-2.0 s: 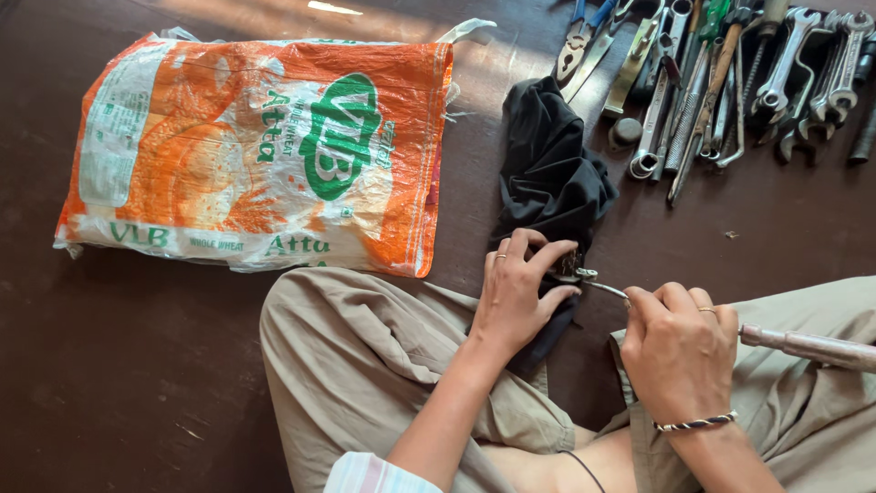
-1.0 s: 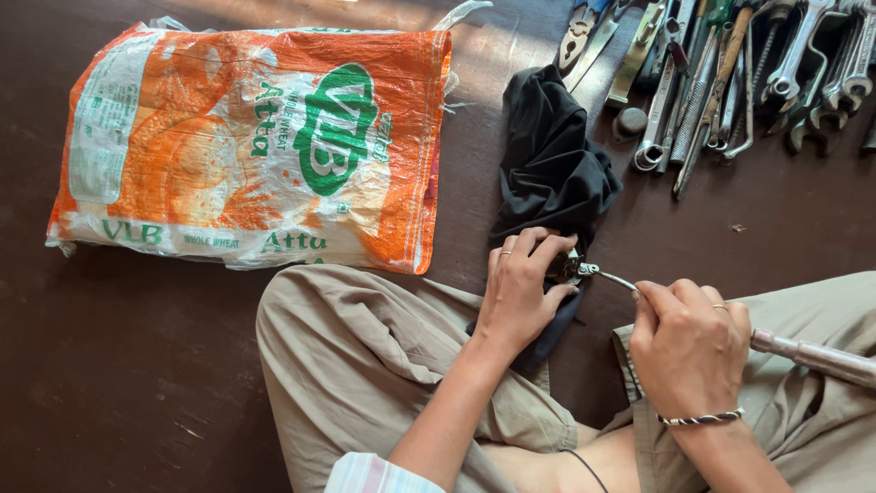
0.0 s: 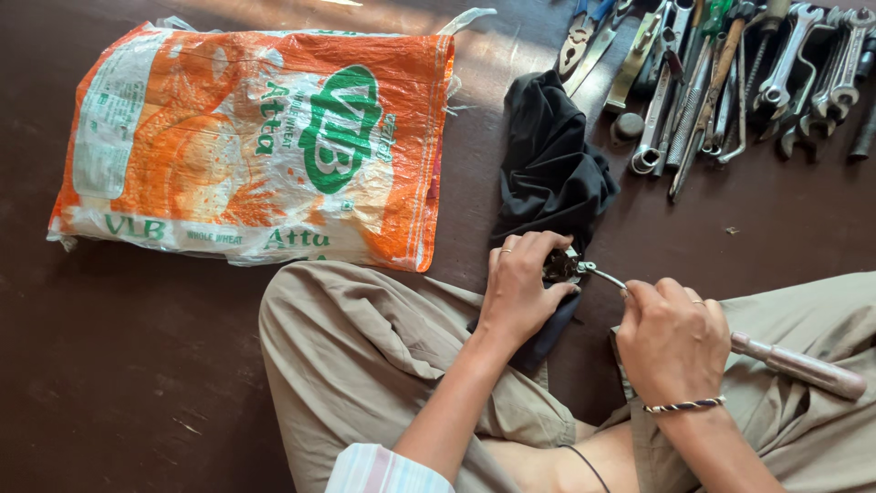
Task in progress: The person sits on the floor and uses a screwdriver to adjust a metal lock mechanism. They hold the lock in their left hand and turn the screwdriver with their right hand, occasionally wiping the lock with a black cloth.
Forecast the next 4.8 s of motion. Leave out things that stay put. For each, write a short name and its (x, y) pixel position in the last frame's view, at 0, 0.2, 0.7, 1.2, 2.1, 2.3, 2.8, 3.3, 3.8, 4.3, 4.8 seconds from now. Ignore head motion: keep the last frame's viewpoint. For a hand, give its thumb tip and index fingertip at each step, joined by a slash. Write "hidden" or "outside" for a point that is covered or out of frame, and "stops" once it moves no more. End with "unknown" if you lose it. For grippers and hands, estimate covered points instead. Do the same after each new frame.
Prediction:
long screwdriver with pale handle: (732, 341) (746, 345) (714, 332) (716, 331) (709, 357) (705, 358) (695, 365) (690, 359) (707, 349) (686, 355) (695, 323)
right hand: (628, 295)/(628, 292) (637, 293)/(638, 290) (611, 296)/(597, 268) (614, 304)/(596, 277) (606, 297)/(607, 283) (603, 293)/(609, 284) (599, 288)/(604, 288) (601, 288)/(601, 277) (604, 285)/(607, 283) (594, 285)/(598, 285) (604, 278)/(602, 269)

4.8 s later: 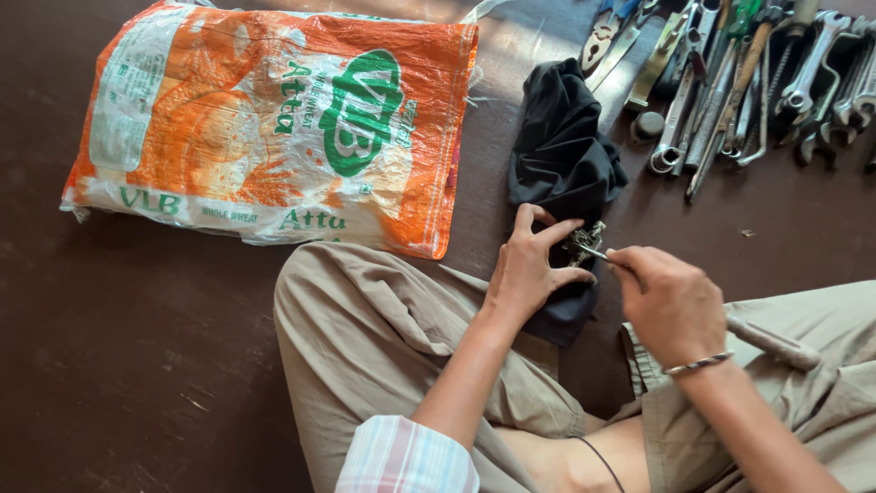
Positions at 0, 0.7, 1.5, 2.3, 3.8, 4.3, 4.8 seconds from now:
long screwdriver with pale handle: (702, 308) (701, 324) (703, 302) (705, 318) (724, 290) (739, 298) (722, 311)

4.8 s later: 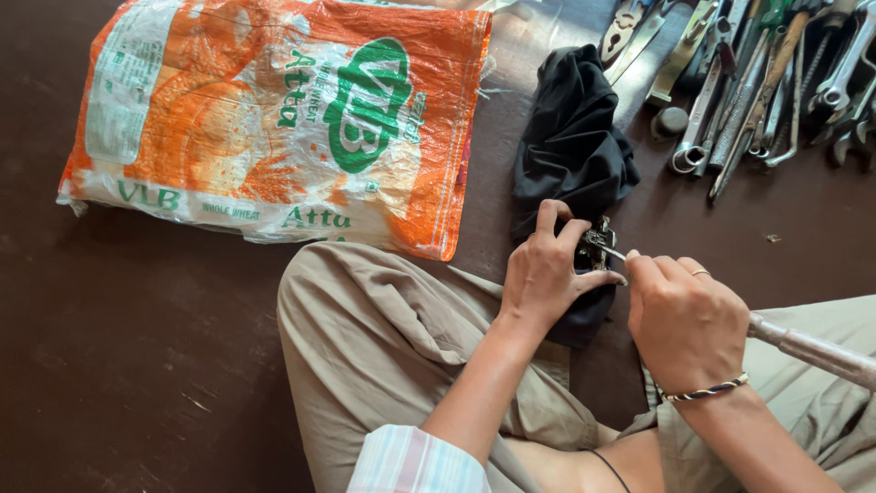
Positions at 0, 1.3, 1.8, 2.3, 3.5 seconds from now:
long screwdriver with pale handle: (747, 322) (735, 328) (737, 340) (740, 340) (777, 349)
left hand: (619, 281)/(585, 227) (615, 281)/(580, 225) (616, 281)/(578, 223) (615, 279)/(579, 223) (609, 265)/(586, 214)
right hand: (634, 270)/(637, 276) (624, 278)/(626, 277) (636, 278)/(634, 271) (626, 275)/(630, 273) (704, 288)/(696, 257)

